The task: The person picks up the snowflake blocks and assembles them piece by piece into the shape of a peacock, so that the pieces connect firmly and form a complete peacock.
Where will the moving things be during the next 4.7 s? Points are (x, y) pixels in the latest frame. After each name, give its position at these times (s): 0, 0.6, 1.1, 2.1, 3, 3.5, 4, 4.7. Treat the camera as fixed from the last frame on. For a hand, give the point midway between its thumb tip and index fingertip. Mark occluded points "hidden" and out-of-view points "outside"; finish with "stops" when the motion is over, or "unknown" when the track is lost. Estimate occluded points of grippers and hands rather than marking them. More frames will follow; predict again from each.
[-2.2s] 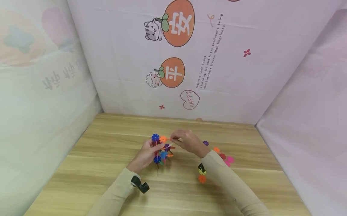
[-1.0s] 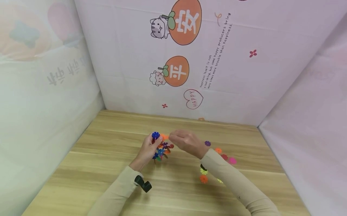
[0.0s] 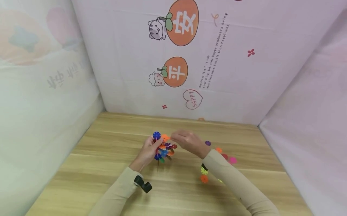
multicolored snowflake block assembly: (164, 149) (164, 149) (162, 150) (163, 151) (166, 154) stops
purple snowflake block: (208, 143) (208, 143) (208, 143) (207, 145) (183, 137) (172, 138) (171, 139) (170, 141)
left hand: (166, 138) (166, 138) (163, 140) (167, 141) (170, 143) stops
right hand: (175, 141) (192, 139) (212, 140) (210, 147) (186, 135) (175, 137) (175, 139) (175, 141)

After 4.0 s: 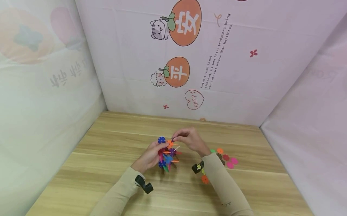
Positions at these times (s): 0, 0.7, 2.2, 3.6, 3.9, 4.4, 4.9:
purple snowflake block: (173, 139) (172, 142) (173, 142) (176, 145) stops
light green snowflake block: (213, 151) (213, 151) (206, 146) (171, 141) stops
right hand: (177, 139) (176, 141) (210, 146) (175, 139) stops

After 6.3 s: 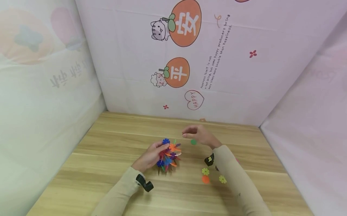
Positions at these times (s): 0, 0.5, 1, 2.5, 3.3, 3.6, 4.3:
dark green snowflake block: (194, 142) (193, 142) (190, 139) (172, 140) (173, 142) stops
right hand: (186, 135) (195, 142) (192, 140) (175, 140) (199, 137) (221, 145) (222, 149)

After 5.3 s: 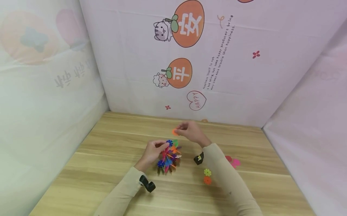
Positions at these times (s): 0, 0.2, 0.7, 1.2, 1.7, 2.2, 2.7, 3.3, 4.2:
multicolored snowflake block assembly: (169, 157) (168, 157) (168, 156) (166, 155) (166, 153) (169, 146) (166, 140) (171, 141) (171, 141)
light green snowflake block: (176, 144) (176, 144) (175, 143) (173, 143) (174, 142) (163, 133) (154, 136) (155, 143) (155, 143)
orange snowflake block: (175, 132) (172, 134) (172, 137) (170, 137) (169, 135) (157, 134) (150, 139) (153, 149) (153, 149)
yellow snowflake block: (208, 172) (208, 172) (208, 172) (208, 172) (208, 172) (208, 172) (208, 172) (208, 172) (216, 165)
left hand: (172, 144) (172, 143) (172, 142) (171, 141) (171, 141) (163, 139) (161, 143) (184, 169) (211, 179)
right hand: (178, 131) (175, 133) (175, 135) (173, 136) (175, 132) (212, 132) (221, 151) (209, 173) (219, 165)

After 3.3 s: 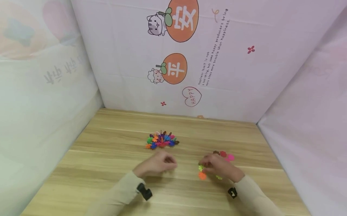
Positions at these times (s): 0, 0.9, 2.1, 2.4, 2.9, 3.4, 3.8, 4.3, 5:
orange snowflake block: (203, 176) (202, 173) (172, 145) (172, 145) (173, 146) (172, 146) (169, 144) stops
yellow snowflake block: (201, 168) (210, 161) (179, 146) (178, 147) (177, 147) (177, 148) (174, 147) stops
yellow snowflake block: (219, 177) (219, 177) (219, 177) (219, 177) (219, 177) (219, 177) (219, 177) (219, 175) (209, 166)
left hand: (180, 166) (206, 174) (175, 143) (175, 143) (176, 144) (175, 143) (172, 143) stops
right hand: (204, 169) (214, 161) (186, 148) (184, 149) (183, 149) (181, 151) (212, 161) (223, 177) (214, 167)

